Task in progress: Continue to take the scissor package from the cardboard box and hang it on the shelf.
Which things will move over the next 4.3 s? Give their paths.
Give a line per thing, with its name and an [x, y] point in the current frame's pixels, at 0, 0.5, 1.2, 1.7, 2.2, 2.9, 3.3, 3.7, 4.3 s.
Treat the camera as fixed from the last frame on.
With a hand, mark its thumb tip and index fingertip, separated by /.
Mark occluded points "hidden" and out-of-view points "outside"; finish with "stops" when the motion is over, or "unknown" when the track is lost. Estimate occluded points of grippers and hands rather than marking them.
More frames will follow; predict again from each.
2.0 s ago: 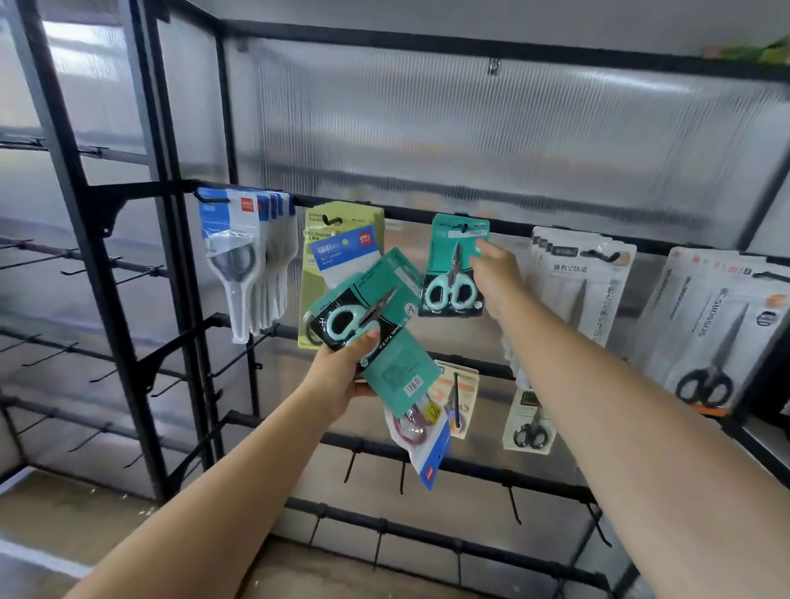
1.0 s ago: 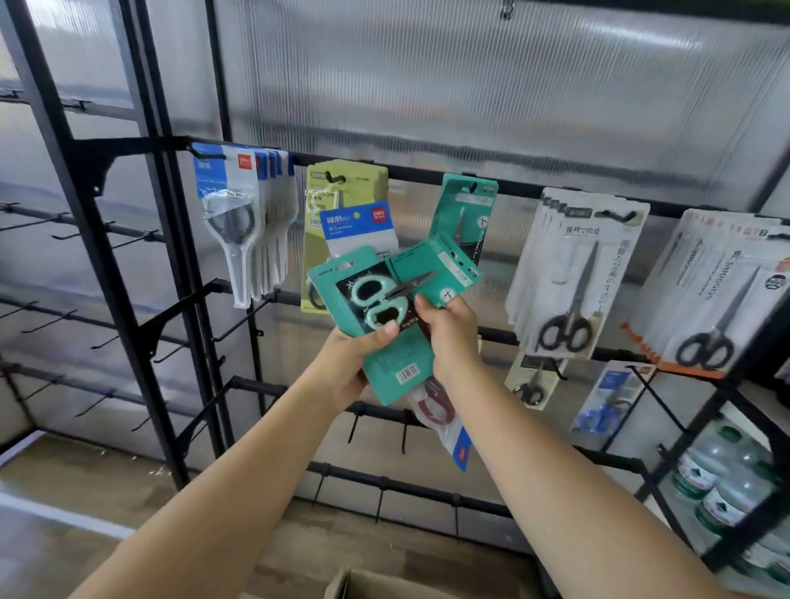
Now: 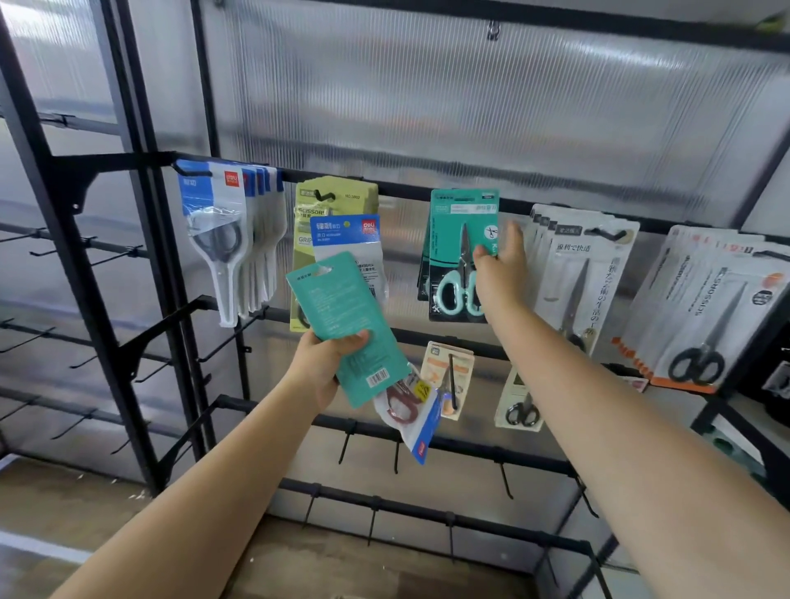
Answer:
teal scissor package: [347, 325] [347, 324] [355, 327] [399, 311] [410, 295] [470, 246] [460, 245] [449, 247] [449, 247]
blue-topped pouch of grey scissors: [349, 245] [348, 242] [360, 258] [336, 311] [369, 315] [365, 305] [355, 293] [358, 295] [463, 312]
blue-topped pouch of red scissors: [409, 405] [409, 402] [419, 406] [427, 409] [425, 421] [430, 406] [424, 392] [424, 403] [409, 378]
left hand: [368, 338]/[357, 318] [369, 336]/[357, 316] [373, 338]/[364, 319] [365, 335]/[366, 323] [395, 339]/[405, 328] [388, 333]/[393, 323] [378, 321]/[379, 308] [381, 335]/[385, 317] [365, 313]/[386, 309]
right hand: [481, 248]/[494, 222] [482, 251]/[504, 222] [378, 350]/[391, 349] [428, 334]/[435, 348] [410, 334]/[403, 322] [433, 272]/[494, 224] [426, 276]/[479, 231] [414, 324]/[434, 283] [464, 298]/[465, 298]

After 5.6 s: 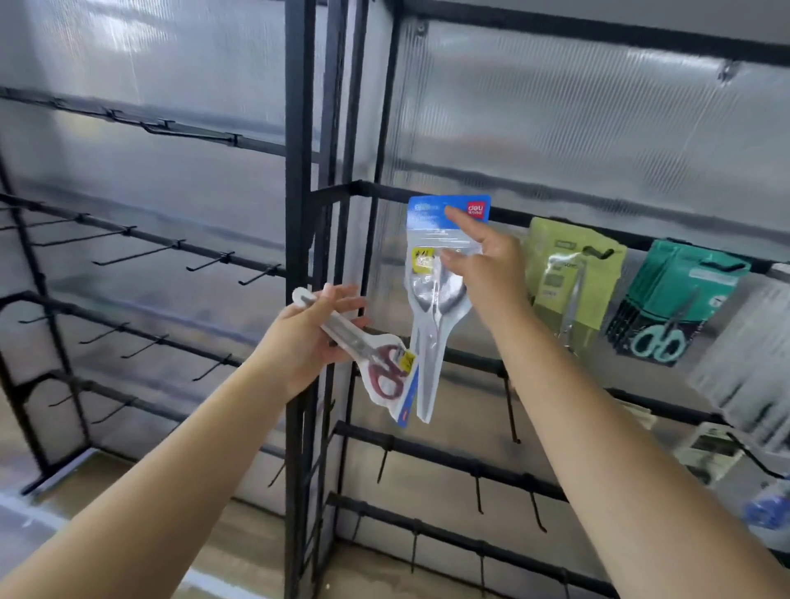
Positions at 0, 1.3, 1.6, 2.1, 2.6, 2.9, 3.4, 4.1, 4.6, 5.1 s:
blue-topped pouch of grey scissors: [439, 278] [429, 225] hidden hidden hidden hidden hidden hidden hidden hidden
blue-topped pouch of red scissors: [383, 367] [418, 295] [434, 280] stops
left hand: [331, 285]/[357, 289] [324, 345]/[319, 348] [361, 328]/[366, 318] [424, 276]/[426, 272] [487, 416]/[486, 423] [527, 560]/[525, 572] outside outside outside outside
right hand: [441, 254]/[446, 207] [468, 267]/[477, 257] [449, 218]/[457, 213] [466, 230]/[474, 205] [520, 439]/[501, 432] [607, 592]/[597, 590] outside outside outside outside

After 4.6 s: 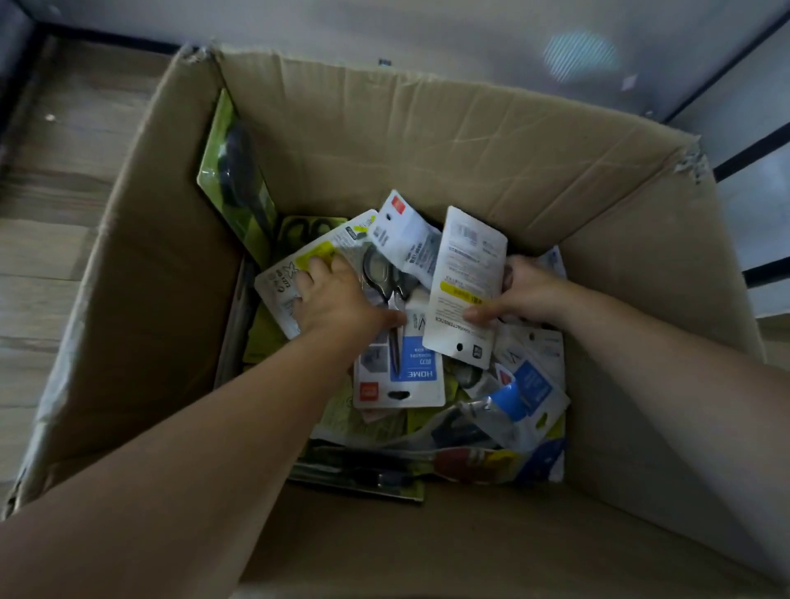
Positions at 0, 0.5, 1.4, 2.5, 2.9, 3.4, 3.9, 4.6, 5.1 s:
cream card of small black scissors: [465, 287] [452, 319] [636, 154] hidden hidden hidden hidden hidden hidden
white and blue pouch of dark scissors: [406, 237] [385, 248] outside hidden hidden hidden hidden hidden hidden
HOME card of black scissors: [397, 333] [390, 368] [343, 255] hidden hidden hidden hidden hidden hidden
HOME card of blue scissors: [527, 385] [539, 422] [585, 338] hidden hidden hidden hidden hidden hidden
left hand: [403, 311]/[336, 256] [397, 301]/[358, 281] [353, 272]/[331, 232] unknown
right hand: [460, 318]/[472, 271] [462, 362]/[446, 342] [540, 291]/[530, 235] unknown

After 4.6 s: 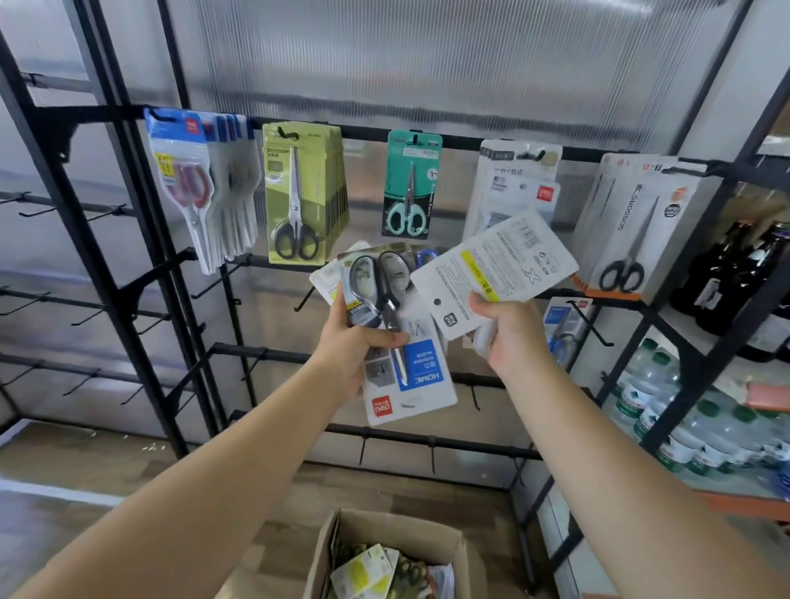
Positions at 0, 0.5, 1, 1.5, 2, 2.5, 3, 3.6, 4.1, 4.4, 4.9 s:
cream card of small black scissors: [494, 273] [432, 306] [458, 283] [407, 319] [408, 339] [522, 379] [507, 357] [506, 359] [492, 324] stops
white and blue pouch of dark scissors: [516, 201] [384, 253] [358, 304] [370, 279] [375, 306] [464, 358] [459, 326] [459, 317] [463, 324] [461, 330] [452, 278]
HOME card of black scissors: [395, 336] [367, 343] [356, 366] [371, 395] [368, 400] [437, 411] [426, 379] [428, 374] [427, 379] [422, 385] [413, 320]
yellow-labelled card of blue-orange scissors: [336, 279] [310, 283] [286, 298] [317, 289] [313, 302] [385, 321] [398, 289] [399, 291] [390, 299] [379, 310] [365, 270]
left hand: [405, 345]/[371, 284] [368, 312]/[348, 279] [355, 308]/[328, 290] [380, 307]/[364, 285] [384, 332]/[354, 300] [447, 355]/[412, 327] [446, 330]/[424, 301] [443, 327]/[428, 300] [440, 332]/[423, 305] [433, 331]/[411, 313] [419, 302]/[397, 273]
right hand: [462, 299]/[476, 276] [427, 327]/[423, 312] [446, 311]/[450, 287] [453, 315]/[415, 281] [429, 364]/[436, 326] [551, 405]/[550, 360] [532, 372]/[528, 337] [525, 373]/[527, 344] [492, 341]/[506, 325] [444, 343]/[448, 338] [438, 307]/[442, 276]

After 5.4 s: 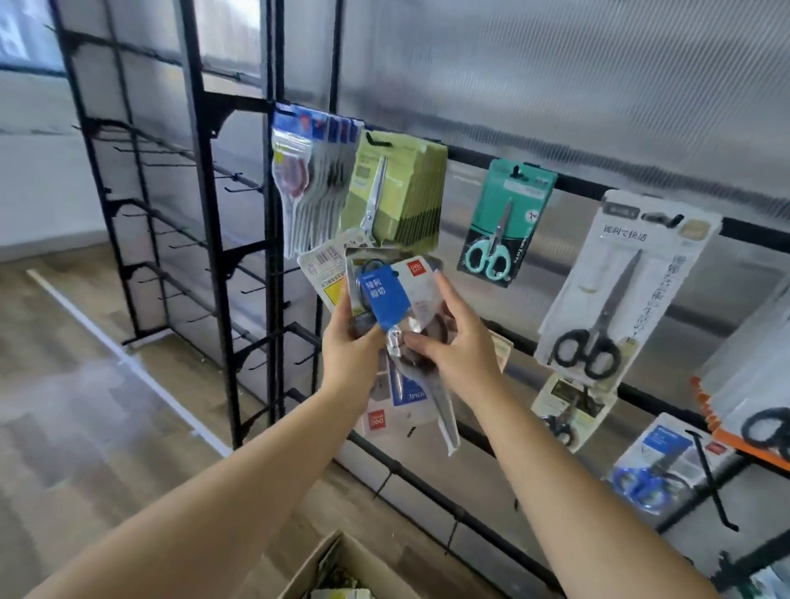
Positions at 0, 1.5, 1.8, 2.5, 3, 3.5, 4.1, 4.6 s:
white and blue pouch of dark scissors: [411, 327] [274, 156] stops
HOME card of black scissors: [385, 371] [204, 188] [191, 197] [210, 213] [241, 221] [247, 265] [245, 310] [306, 298]
HOME card of blue scissors: hidden [241, 144] [241, 158] [193, 246] [230, 257] [238, 295] [237, 337] [318, 283]
yellow-labelled card of blue-orange scissors: [331, 269] [163, 130] [163, 146] [187, 168] [212, 175] [224, 240] [268, 277] [294, 286]
left hand: [388, 321]/[360, 273] [207, 170]/[196, 143] [204, 189]/[181, 148] [202, 200]/[196, 164] [232, 220]/[217, 172] [221, 278]/[241, 278] [234, 296]/[274, 324] [284, 341]/[302, 335]
right hand: [401, 334]/[432, 266] [286, 169]/[293, 146] [203, 192]/[221, 183] [235, 226]/[230, 215] [266, 234]/[268, 209] [283, 279]/[270, 247] [302, 310]/[289, 295] [319, 320]/[361, 312]

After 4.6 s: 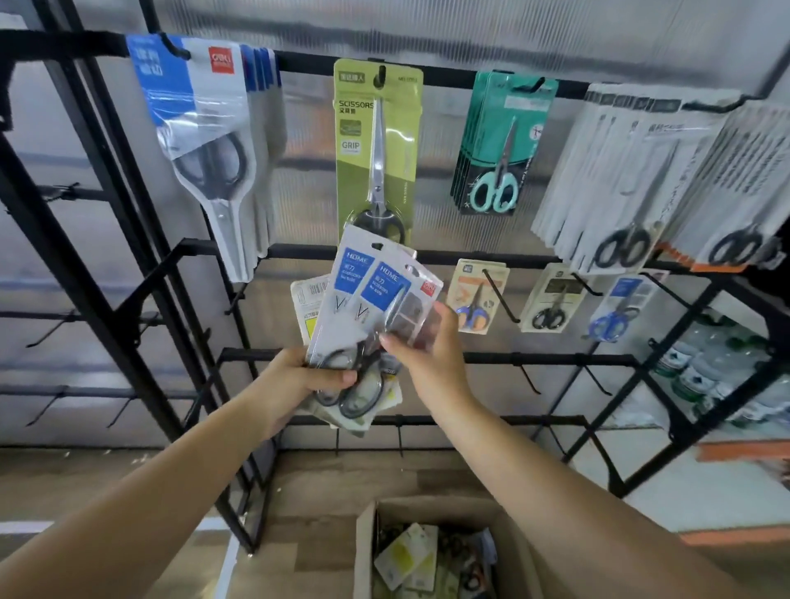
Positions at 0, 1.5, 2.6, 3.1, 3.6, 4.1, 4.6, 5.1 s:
HOME card of black scissors: [377, 324] outside outside outside outside outside hidden hidden
HOME card of blue scissors: [346, 296] [696, 380] [684, 352] [718, 374] [754, 383] [668, 321] [695, 312] [695, 312]
yellow-labelled card of blue-orange scissors: [316, 315] [653, 415] [644, 394] [615, 365] [638, 377] [627, 370] [643, 354] [608, 378]
left hand: [353, 387]/[360, 366] [643, 397]/[610, 393] [638, 378]/[611, 377] [639, 390]/[641, 396] [640, 400]/[655, 382] [625, 390]/[649, 373] [610, 333]/[650, 353] [577, 367]/[575, 380]
right hand: [376, 339]/[409, 305] [740, 376]/[746, 365] [654, 339]/[647, 330] [659, 382]/[663, 367] [726, 387]/[736, 367] [664, 326]/[664, 311] [657, 354]/[665, 370] [624, 373]/[620, 373]

